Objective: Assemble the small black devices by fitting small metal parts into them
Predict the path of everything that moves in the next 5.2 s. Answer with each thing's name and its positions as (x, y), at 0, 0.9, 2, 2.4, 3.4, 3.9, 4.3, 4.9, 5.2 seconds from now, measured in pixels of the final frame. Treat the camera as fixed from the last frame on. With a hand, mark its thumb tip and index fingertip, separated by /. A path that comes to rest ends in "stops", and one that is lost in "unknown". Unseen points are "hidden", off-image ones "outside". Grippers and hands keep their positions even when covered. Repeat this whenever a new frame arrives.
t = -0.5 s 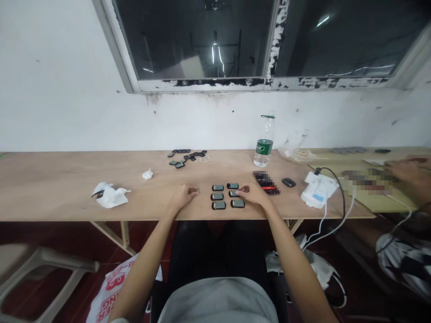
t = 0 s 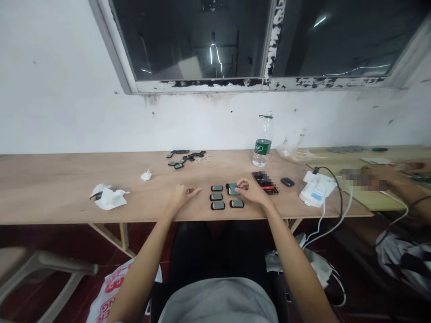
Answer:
small black device with grey face: (234, 190) (222, 193) (230, 190) (235, 194) stops
small black device with grey face: (236, 204) (236, 204) (236, 204) (236, 204) (237, 203) (233, 197) (229, 194) (224, 194) (223, 194)
left hand: (201, 189)/(197, 195) (215, 200)/(219, 197) (198, 189)/(199, 187) (196, 193)/(197, 194) (195, 192)/(192, 195) (194, 193)/(192, 196) (202, 192)/(203, 190) (216, 202)/(219, 200) (215, 202)/(219, 199)
right hand: (236, 190)/(238, 188) (223, 193)/(222, 191) (231, 188)/(231, 187) (236, 191)/(237, 192) (240, 204)/(241, 199) (236, 196)/(235, 195) (230, 191)/(230, 190) (226, 193)/(224, 191) (225, 194)/(225, 192)

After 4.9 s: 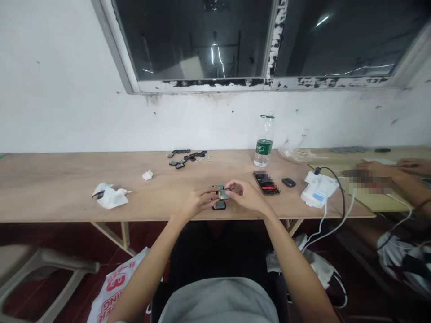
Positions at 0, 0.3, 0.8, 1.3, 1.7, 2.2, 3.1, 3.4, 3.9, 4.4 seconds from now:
small black device with grey face: (225, 194) (224, 194) (225, 193) (236, 200) (234, 202) hidden hidden hidden hidden hidden
small black device with grey face: (219, 205) (219, 205) (219, 205) (219, 205) (219, 205) (218, 206) (218, 205) (217, 208) (217, 200) (217, 193)
left hand: (217, 201)/(220, 199) (216, 202)/(220, 199) (216, 198)/(220, 195) (193, 190)/(192, 193) (192, 192)/(194, 193) (191, 191)/(192, 192) (192, 192)/(194, 190) (192, 192)/(194, 191) (192, 194)/(191, 188) (211, 197)/(214, 193)
right hand: (226, 193)/(225, 191) (226, 193)/(225, 191) (226, 192)/(226, 190) (237, 199)/(239, 197) (236, 201)/(241, 198) (223, 206)/(224, 203) (222, 208)/(225, 203) (221, 211)/(224, 205) (220, 200)/(217, 197) (220, 192)/(217, 189)

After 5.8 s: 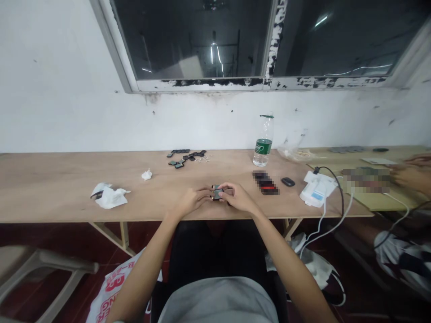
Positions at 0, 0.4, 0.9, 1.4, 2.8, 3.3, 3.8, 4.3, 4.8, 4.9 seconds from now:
small black device with grey face: (218, 193) (218, 191) (218, 196) (217, 203) stops
left hand: (212, 197)/(216, 197) (209, 196)/(217, 196) (201, 188)/(205, 187) (182, 190)/(185, 183) (193, 186)/(192, 188) (211, 195)/(215, 192) (211, 198)/(214, 196) (212, 198)/(216, 195) (207, 193)/(212, 191) (208, 193)/(213, 192)
right hand: (218, 194)/(217, 190) (218, 191)/(218, 189) (219, 196)/(219, 193) (220, 201)/(217, 201) (222, 190)/(217, 186) (221, 188)/(215, 186) (220, 190)/(214, 187) (220, 189)/(216, 188) stops

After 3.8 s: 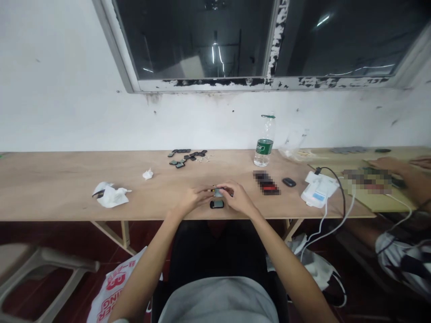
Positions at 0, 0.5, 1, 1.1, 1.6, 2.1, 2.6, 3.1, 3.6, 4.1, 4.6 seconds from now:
left hand: (212, 197)/(215, 196) (213, 198)/(217, 195) (208, 193)/(213, 191) (209, 193)/(214, 191) (200, 185)/(203, 185) unknown
right hand: (221, 190)/(215, 187) (221, 189)/(217, 188) (220, 191)/(217, 189) (219, 191)/(217, 190) (222, 191)/(218, 191) (219, 197)/(214, 196) (223, 194)/(217, 195) (239, 187)/(232, 186) (240, 188)/(239, 187) (238, 185)/(234, 186) (218, 189)/(219, 187)

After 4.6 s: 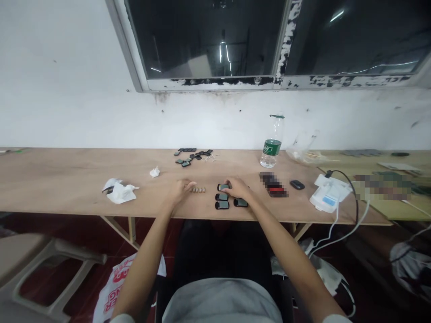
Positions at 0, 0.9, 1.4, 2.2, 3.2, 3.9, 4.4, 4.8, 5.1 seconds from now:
left hand: (196, 182)/(193, 190) (217, 198)/(223, 195) (215, 196)/(224, 192) unknown
right hand: (224, 189)/(224, 186) (227, 189)/(225, 187) (226, 189)/(225, 187) (225, 186)/(221, 182) (248, 184)/(244, 182) (244, 186)/(242, 185) (245, 186)/(242, 187) (244, 188)/(242, 187) (245, 187)/(246, 186)

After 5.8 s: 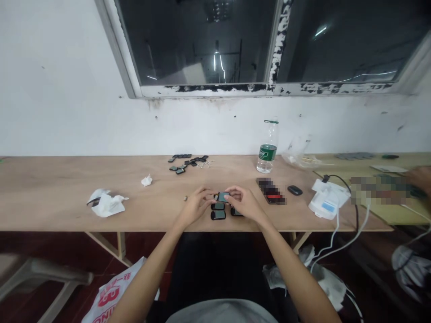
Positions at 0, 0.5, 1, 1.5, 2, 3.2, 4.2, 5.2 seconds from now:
small black device with grey face: (224, 196) (220, 198) (239, 191) (237, 193) stops
small black device with grey face: (236, 203) (236, 203) (236, 203) (236, 203) (236, 203) (236, 195) (221, 199) (238, 200)
left hand: (215, 200)/(219, 193) (218, 203)/(217, 196) (206, 197)/(206, 193) (188, 203)/(190, 190) (186, 202)/(188, 198) (191, 195)/(192, 194) (218, 201)/(218, 194) (196, 198)/(193, 193)
right hand: (224, 196)/(225, 193) (222, 199)/(222, 196) (241, 190)/(239, 188) (240, 195)/(237, 189) (239, 197)/(238, 199) (238, 194)/(238, 193) (223, 197)/(223, 195) (239, 198)/(241, 199)

